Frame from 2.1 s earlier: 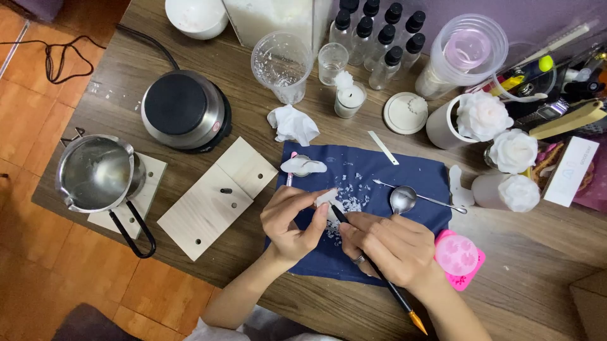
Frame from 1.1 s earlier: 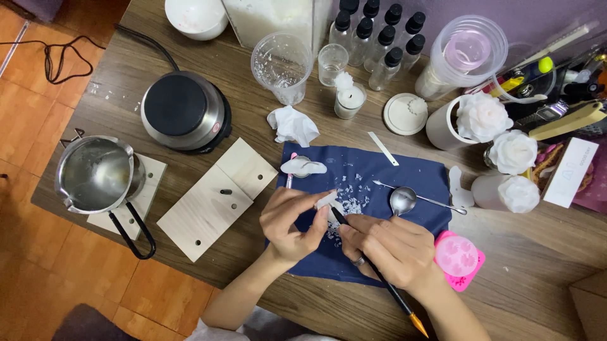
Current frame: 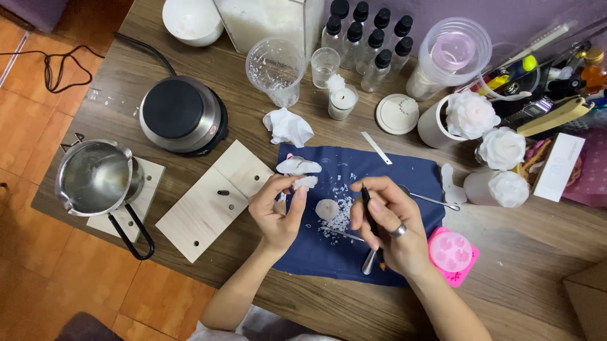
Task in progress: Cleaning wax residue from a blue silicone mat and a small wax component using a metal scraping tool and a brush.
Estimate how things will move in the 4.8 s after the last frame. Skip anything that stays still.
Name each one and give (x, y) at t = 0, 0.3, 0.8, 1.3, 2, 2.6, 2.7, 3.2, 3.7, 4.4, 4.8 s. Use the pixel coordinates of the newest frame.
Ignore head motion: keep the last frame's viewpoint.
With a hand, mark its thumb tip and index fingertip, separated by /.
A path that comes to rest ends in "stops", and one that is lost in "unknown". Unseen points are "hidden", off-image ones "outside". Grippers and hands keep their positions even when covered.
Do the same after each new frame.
small white wax flower piece: (305, 183) (304, 183) (303, 184) (308, 237) (293, 239) (293, 239) (292, 238) (293, 238) (296, 237) (302, 240) (303, 241)
black scraping tool with orange end: (373, 223) (369, 220) (362, 218) (329, 153) (228, 124) (221, 126) (223, 125) (224, 124) (225, 124) (229, 124) (233, 125)
left hand: (303, 185)/(302, 180) (303, 185)/(302, 180) (301, 186)/(300, 179) (297, 238)/(309, 225) (282, 243)/(293, 225) (283, 240)/(293, 226) (281, 242)/(292, 224) (283, 242)/(294, 224) (285, 240)/(299, 226) (290, 244)/(302, 228) (292, 244)/(304, 228)
right hand: (374, 201)/(355, 188) (369, 202)/(351, 187) (364, 206)/(346, 192) (323, 153)/(330, 159) (238, 129)/(221, 118) (227, 130)/(223, 128) (242, 131)/(225, 125) (242, 130)/(227, 125) (245, 130)/(229, 125) (256, 135)/(234, 123) (257, 130)/(244, 125)

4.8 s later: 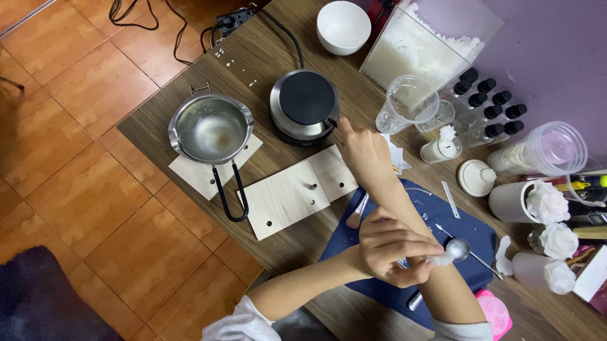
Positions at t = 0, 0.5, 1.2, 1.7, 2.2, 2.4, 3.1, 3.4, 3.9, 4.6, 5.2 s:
small white wax flower piece: (441, 259) (426, 218) (416, 205) (416, 205) (410, 205) (407, 202) (428, 212) (427, 210) (431, 213) (433, 216) (440, 218)
black scraping tool with orange end: (339, 128) (340, 129) (340, 129) (340, 129) (366, 115) (456, 118) (448, 247) (444, 245) (442, 245) (445, 246) (447, 248)
left hand: (429, 257)/(443, 247) (419, 221)/(421, 213) (413, 208)/(412, 197) (413, 207)/(411, 197) (409, 209)/(410, 199) (400, 205)/(405, 197) (428, 214)/(430, 210) (426, 212)/(427, 206) (430, 214)/(432, 209) (430, 216)/(436, 209) (436, 220)/(440, 212)
right hand: (358, 141)/(349, 132) (351, 141)/(344, 130) (342, 137)/(343, 131) (341, 135)/(341, 132) (368, 131)/(368, 119) (449, 135)/(455, 112) (444, 254)/(445, 232) (438, 251)/(446, 223) (435, 249)/(439, 229) (441, 250)/(441, 231) (441, 253)/(443, 232)

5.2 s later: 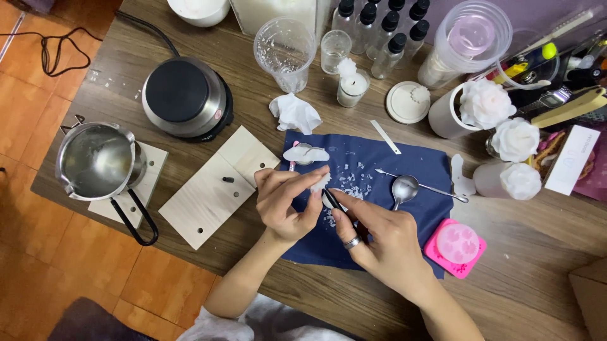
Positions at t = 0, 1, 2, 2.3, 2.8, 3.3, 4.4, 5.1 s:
black scraping tool with orange end: (341, 210) (342, 209) (365, 237) (361, 223) (346, 206) (342, 203) (376, 211) (385, 210)
left hand: (316, 186)/(319, 175) (318, 186)/(321, 175) (314, 187)/(321, 173) (320, 185)/(325, 173) (320, 195)/(324, 175) (323, 203)/(323, 175) (320, 182)/(323, 174) (320, 180)/(328, 166)
right hand: (336, 218)/(333, 194) (338, 217)/(334, 195) (341, 208)/(328, 195) (335, 208)/(334, 190) (336, 202)/(328, 192) (337, 198)/(322, 192) (345, 190)/(344, 183) (348, 187)/(350, 186)

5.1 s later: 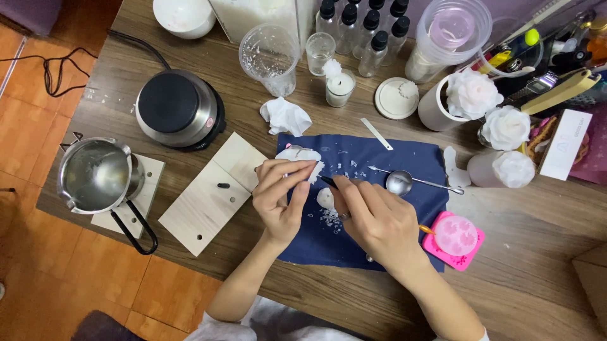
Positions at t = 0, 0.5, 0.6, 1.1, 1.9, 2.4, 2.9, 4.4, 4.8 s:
black scraping tool with orange end: (374, 205) (374, 204) (378, 203) (379, 205) (385, 210) (391, 208) (388, 210) stops
left hand: (308, 179)/(315, 165) (313, 179)/(318, 169) (314, 179)/(319, 169) (321, 184)/(322, 175) (322, 184)/(322, 178) (329, 191)/(324, 171) (319, 183)/(325, 168) (327, 182)/(324, 174) (326, 182)/(325, 175)
right hand: (336, 185)/(339, 183) (338, 184)/(337, 183) (339, 185)/(339, 182) (338, 185)/(339, 184) (343, 187)/(344, 189) (343, 186)/(345, 186) (357, 194)/(340, 185) (344, 188)/(343, 184) (341, 188)/(345, 186)

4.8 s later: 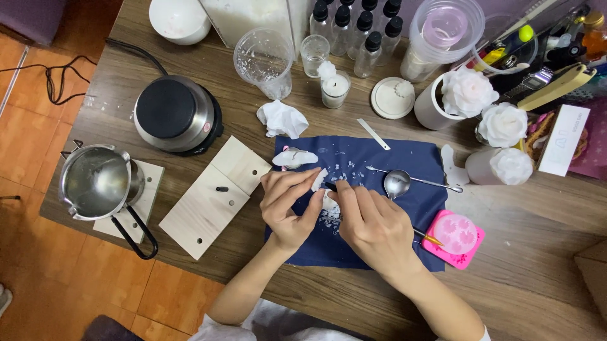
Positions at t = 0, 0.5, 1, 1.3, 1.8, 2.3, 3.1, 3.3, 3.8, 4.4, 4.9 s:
small white wax flower piece: (319, 179) (319, 179) (335, 181) (331, 182) (280, 221) hidden hidden hidden hidden hidden (187, 232)
black scraping tool with orange end: (381, 213) (384, 214) (406, 208) (394, 215) (341, 234) (217, 203) (212, 200) (214, 196) (220, 192) (171, 226) (176, 220)
left hand: (323, 184)/(322, 177) (325, 185)/(322, 179) (342, 194)/(334, 179) (337, 202)/(331, 176) (252, 240)/(252, 221) (219, 231)/(196, 219) (219, 228)/(208, 217) (212, 231)/(203, 217) (225, 218)/(197, 201) (208, 212)/(205, 212) (200, 220)/(197, 215)
right hand: (337, 189)/(342, 188) (337, 191)/(342, 189) (365, 195)/(360, 192) (359, 200)/(352, 195) (308, 233)/(302, 219) (228, 213)/(228, 217) (209, 215)/(217, 222) (214, 211)/(221, 219) (216, 207)/(221, 213) (183, 227)/(185, 224) (195, 216)/(191, 217)

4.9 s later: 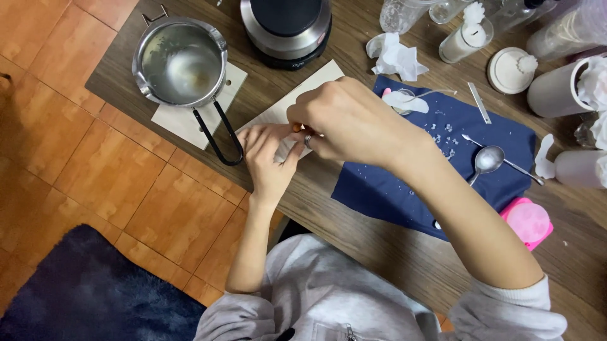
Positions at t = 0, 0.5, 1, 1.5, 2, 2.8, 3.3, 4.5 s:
left hand: (306, 139)/(295, 135) (299, 129)/(299, 136) (306, 148)/(295, 140) (291, 139)/(293, 145) (300, 138)/(294, 133) (274, 155)/(271, 149) (265, 156)/(262, 149) (261, 153)/(257, 143)
right hand: (318, 130)/(317, 130) (323, 115)/(322, 122) (296, 132)/(312, 145) (297, 116)/(303, 144) (296, 127)/(314, 140) (280, 124)/(308, 147) (294, 113)/(308, 152) (284, 114)/(307, 134)

